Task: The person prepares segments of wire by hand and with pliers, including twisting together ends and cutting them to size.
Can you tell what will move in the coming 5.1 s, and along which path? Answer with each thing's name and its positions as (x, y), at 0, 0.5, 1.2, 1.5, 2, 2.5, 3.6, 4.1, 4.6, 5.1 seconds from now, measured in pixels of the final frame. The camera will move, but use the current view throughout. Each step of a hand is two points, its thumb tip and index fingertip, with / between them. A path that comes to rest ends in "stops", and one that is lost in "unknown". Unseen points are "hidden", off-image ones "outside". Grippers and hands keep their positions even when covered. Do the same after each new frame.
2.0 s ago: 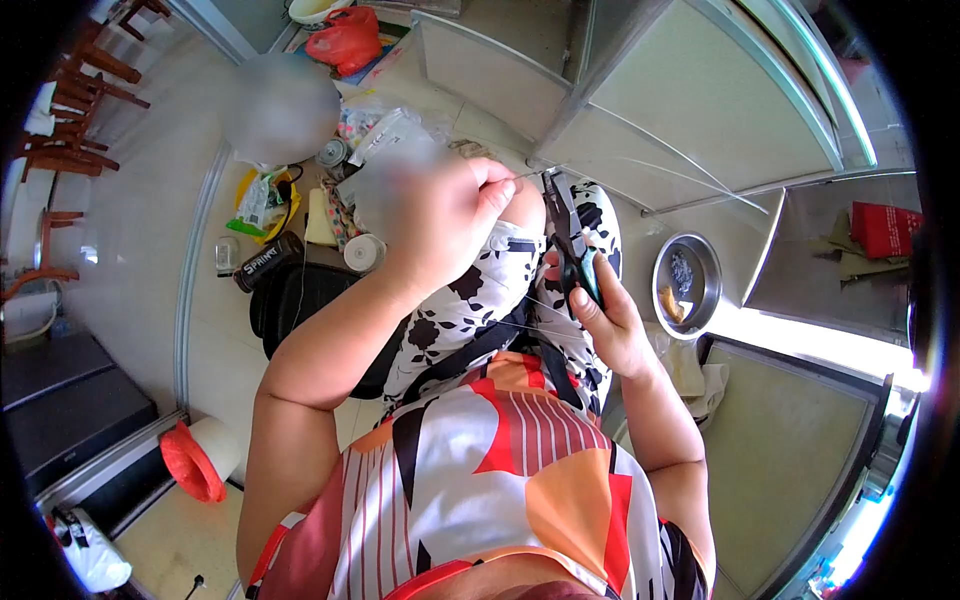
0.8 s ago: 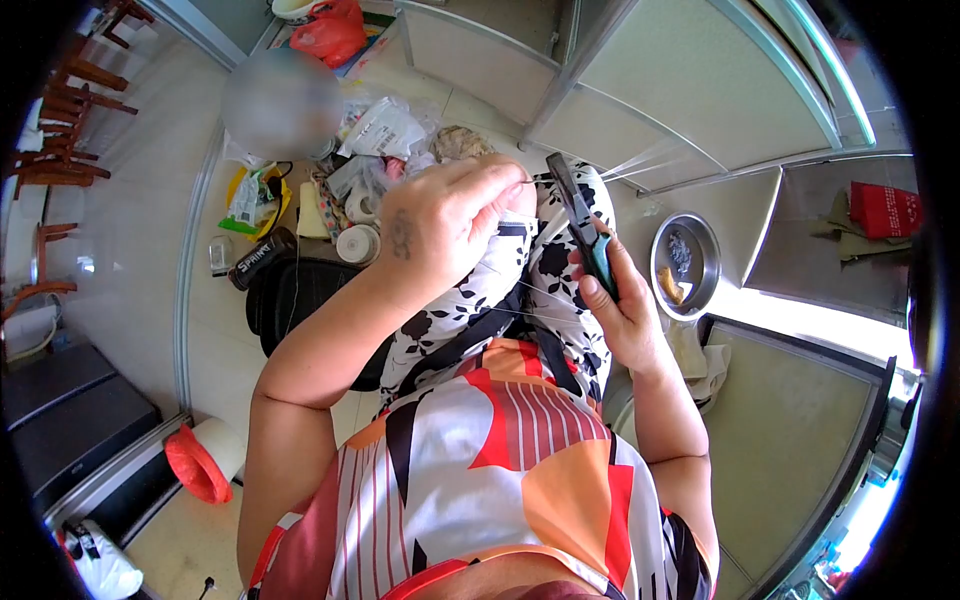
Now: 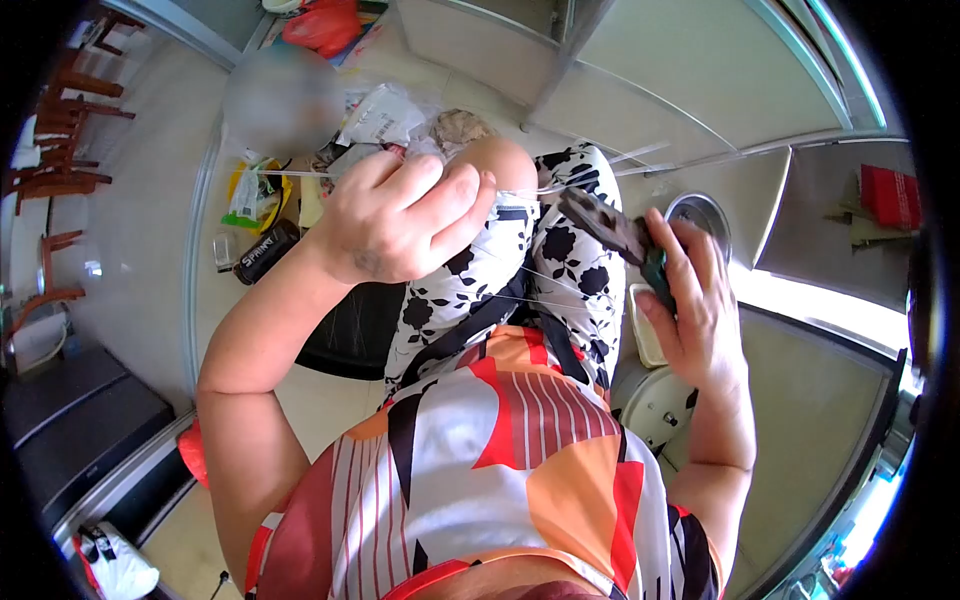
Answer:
pliers with green and yellow handles: (627, 237) (591, 248) (599, 229) (588, 234) (592, 230) hidden (557, 221) stops
thin twisted silver wire: (499, 192) (495, 223) (501, 220) (498, 215) (418, 171) (479, 225) (496, 318) (406, 234) (434, 215) (454, 248)
thin silver wire piece: (555, 280) (555, 280) (555, 280) (555, 280) (555, 280) hidden hidden hidden (496, 290) (519, 284)
left hand: (459, 196)/(480, 183) (461, 241)/(486, 231) (488, 227)/(489, 222) (480, 217)/(478, 210) (390, 184)/(396, 181) (453, 241)/(453, 228) (462, 317)/(478, 237) (410, 257)/(426, 258) (436, 231)/(464, 241) (450, 253)/(467, 252)
right hand: (643, 296)/(654, 214) (634, 285)/(612, 213) (655, 237)/(610, 192) (642, 258)/(604, 212) (610, 255)/(605, 206) (519, 253)/(514, 217) (534, 327)/(538, 317) (539, 301)/(534, 270) (537, 314)/(529, 305) (537, 299)/(530, 290)

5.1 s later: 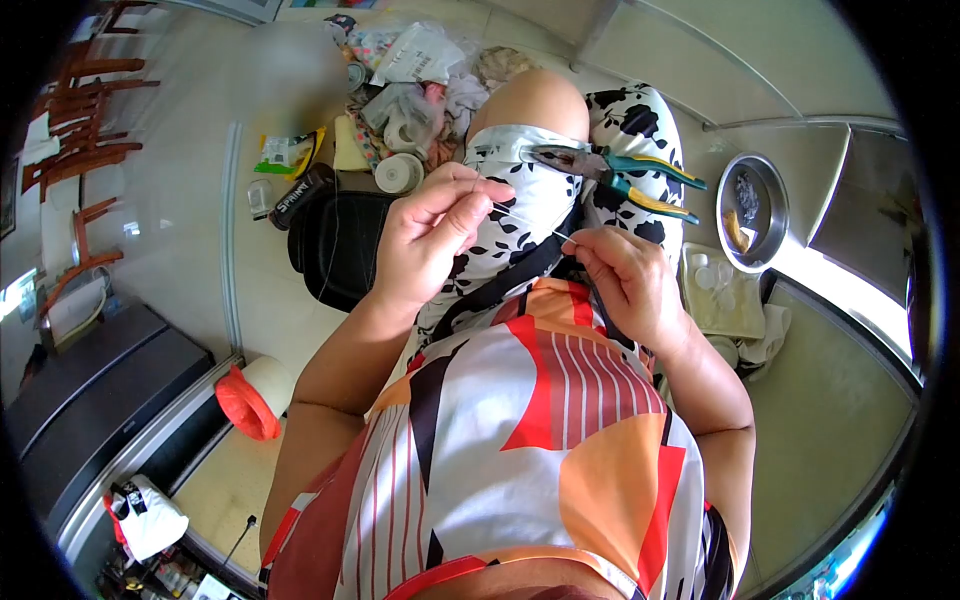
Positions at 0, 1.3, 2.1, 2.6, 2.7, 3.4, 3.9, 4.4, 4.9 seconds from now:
thin twisted silver wire: (487, 192) (516, 195) (557, 169) (560, 181) (552, 175) (557, 183) (568, 188) stops
thin silver wire piece: (564, 237) (599, 175) (583, 160) (580, 185) (579, 194) (582, 197) (594, 193) stops
left hand: (482, 198)/(502, 197) (512, 204)/(513, 212) (559, 179)/(578, 158) (569, 195)/(574, 192) (567, 191)/(569, 187) (572, 196)/(577, 197) (580, 200)/(587, 208) (583, 210)/(585, 203) (579, 201)/(581, 200)
right hand: (584, 255)/(576, 245) (610, 205)/(606, 190) (605, 195)/(609, 177) (579, 215)/(581, 203) (581, 212)/(590, 199) (584, 211)/(599, 170) (604, 204)/(613, 190) stops

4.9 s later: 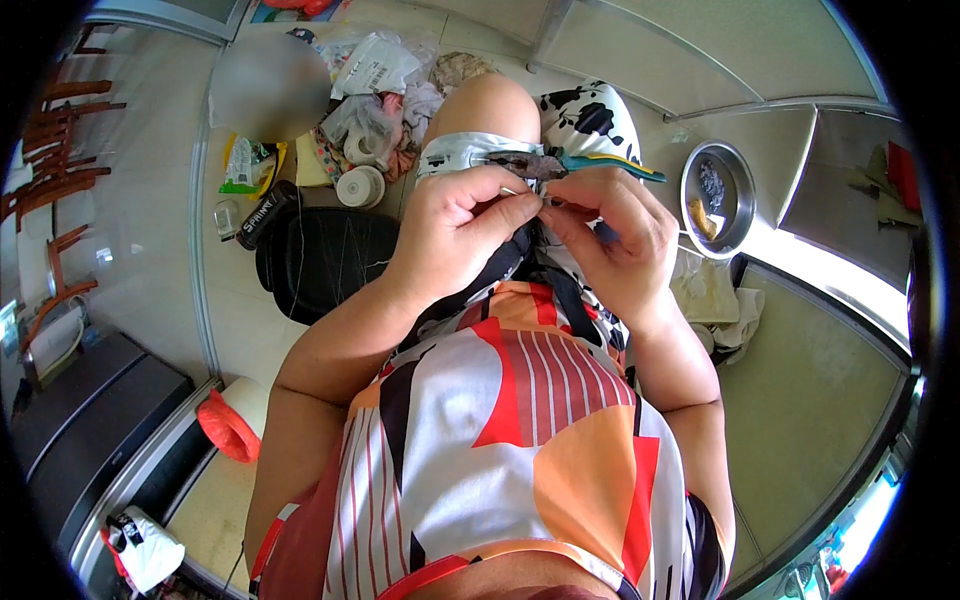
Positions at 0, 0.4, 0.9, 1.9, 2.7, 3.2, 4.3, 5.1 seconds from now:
thin twisted silver wire: (518, 195) (518, 197) (526, 254) (534, 224) (528, 219) (535, 251) (527, 223) (524, 219)
thin silver wire piece: (545, 199) (535, 206) (542, 264) (550, 219) (539, 221) (596, 261) (555, 229) (545, 252)
left hand: (529, 206)/(531, 204) (524, 205)/(523, 202) (522, 270)/(530, 250) (525, 225)/(526, 213) (512, 226)/(519, 223) (521, 264)/(527, 246) (510, 232)/(513, 218) (512, 228)/(506, 222)
right hand: (552, 211)/(563, 196) (554, 230)/(549, 205) (545, 281)/(545, 269) (571, 238)/(577, 184) (561, 243)/(566, 220) (578, 240)/(562, 222) (567, 240)/(571, 208) (552, 270)/(544, 237)

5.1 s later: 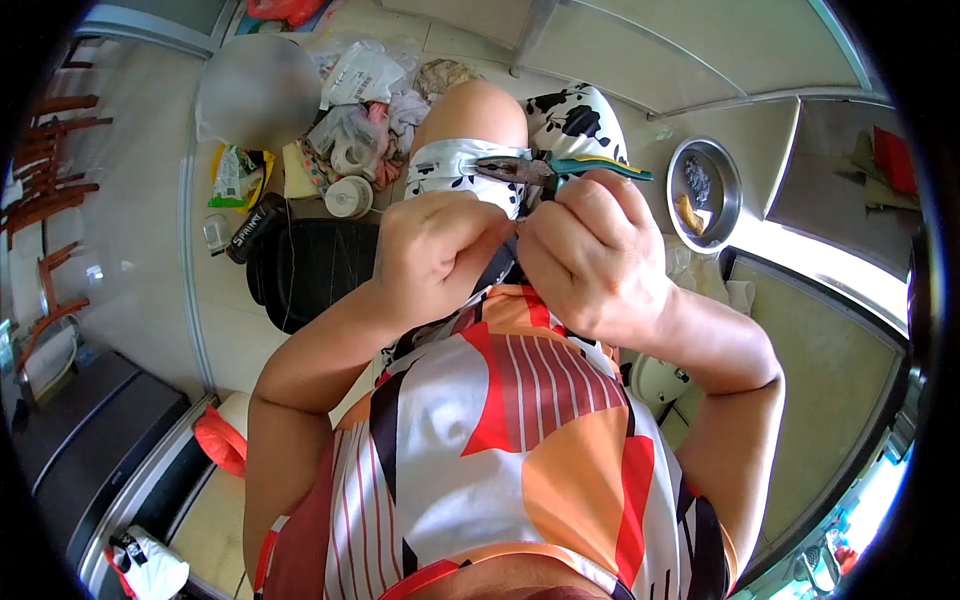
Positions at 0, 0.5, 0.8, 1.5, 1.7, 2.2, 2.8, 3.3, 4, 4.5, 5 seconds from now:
pliers with green and yellow handles: (550, 171) (550, 171) (550, 171) (548, 168) (638, 87) (565, 253) (536, 232) (547, 229) (562, 226) (540, 239) (536, 241)
thin twisted silver wire: (514, 223) (520, 266) (522, 280) (503, 245) (487, 235) (473, 138) (462, 149) (475, 160) (455, 150) (450, 176) (451, 176)
thin silver wire piece: (536, 255) (530, 269) (530, 281) (546, 236) (566, 203) (568, 80) (559, 79) (610, 137) (637, 156) (577, 103) (583, 96)
left hand: (503, 233)/(497, 228) (489, 273)/(502, 255) (503, 287)/(512, 270) (481, 253)/(491, 234) (458, 249)/(468, 231) (460, 147)/(451, 139) (445, 161)/(445, 143) (442, 172)/(462, 167) (414, 139)/(432, 149) (409, 192)/(426, 190) (416, 208)/(425, 200)
right hand: (544, 273)/(535, 240) (529, 264)/(527, 278) (535, 295)/(549, 283) (589, 192)/(574, 163) (654, 135)/(652, 103) (591, 347)/(570, 297) (563, 323)/(541, 273) (556, 270)/(573, 263) (561, 304)/(546, 274) (595, 337)/(559, 300) (574, 325)/(553, 297)

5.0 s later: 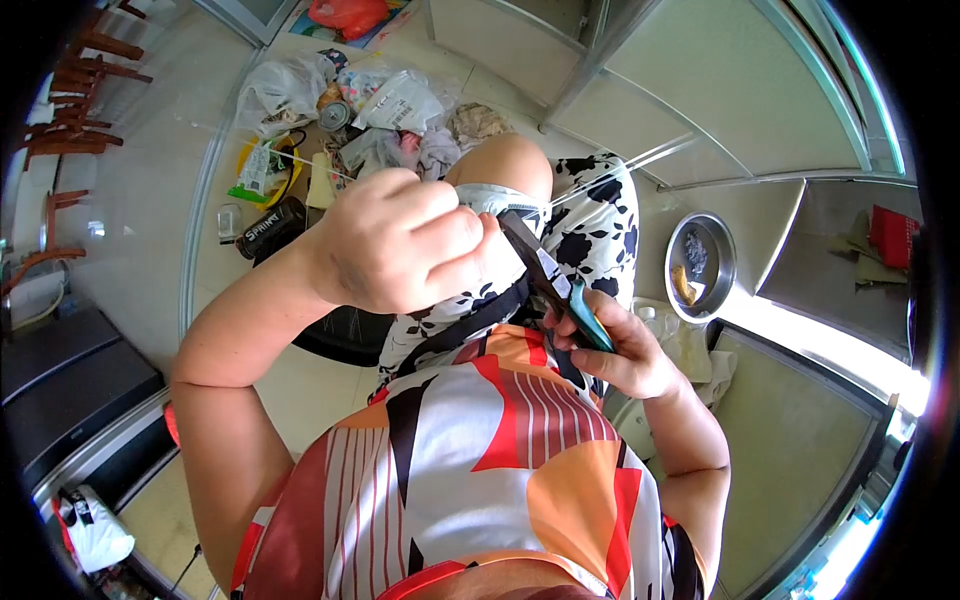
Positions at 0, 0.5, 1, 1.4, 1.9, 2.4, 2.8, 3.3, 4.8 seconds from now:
pliers with green and yellow handles: (555, 285) (562, 269) (563, 266) (551, 273) (550, 264) (539, 261) (540, 259) (542, 259) (550, 258)
thin twisted silver wire: (497, 217) (514, 213) (506, 190) (502, 212) (507, 200) (491, 194) (490, 189) (491, 188) (501, 190)
thin silver wire piece: (615, 171) (637, 206) (632, 184) (604, 155) (600, 139) (592, 129) (590, 127) (593, 128) (589, 134)
left hand: (468, 239)/(478, 233) (492, 215)/(502, 219) (486, 184)/(495, 194) (487, 246)/(501, 227) (475, 219)/(493, 213) (473, 217)/(486, 207) (481, 215)/(488, 196) (478, 211)/(485, 191) (485, 198)/(479, 180)
right hand: (574, 363)/(561, 336) (555, 319)/(566, 308) (555, 331)/(545, 299) (558, 351)/(545, 322) (553, 337)/(547, 325) (550, 337)/(540, 331) (548, 336)/(542, 330) (549, 336)/(531, 315) (549, 329)/(547, 324)

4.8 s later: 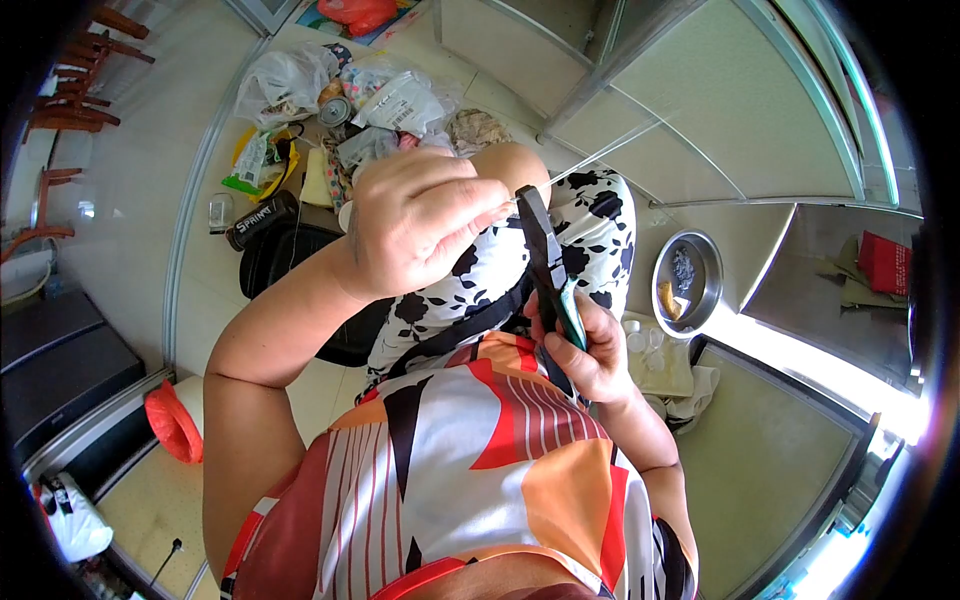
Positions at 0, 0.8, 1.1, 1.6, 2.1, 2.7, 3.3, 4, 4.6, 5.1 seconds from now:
pliers with green and yellow handles: (550, 270) (577, 271) (583, 274) (556, 285) (550, 289) (557, 285) (570, 288) (560, 276) (566, 271) (588, 209)
thin twisted silver wire: (510, 201) (511, 233) (526, 218) (517, 218) (511, 219) (506, 243) (520, 223) (518, 202) (518, 201) hidden
thin silver wire piece: (600, 153) (649, 185) (666, 198) (629, 201) (626, 198) hidden hidden (622, 192) (593, 191) hidden
left hand: (497, 208)/(494, 190) (495, 231)/(507, 256) (510, 227)/(514, 234) (500, 240)/(511, 223) (493, 232)/(500, 218) (493, 241)/(503, 266) (512, 233)/(507, 230) (486, 221)/(510, 199) (502, 216)/(503, 201) (555, 157)/(568, 141)
right hand: (546, 339)/(544, 335) (590, 311)/(605, 303) (589, 332)/(590, 324) (564, 351)/(552, 335) (557, 355)/(550, 345) (571, 327)/(584, 318) (573, 335)/(585, 333) (568, 329)/(556, 323) (575, 334)/(565, 325) (565, 270)/(565, 261)

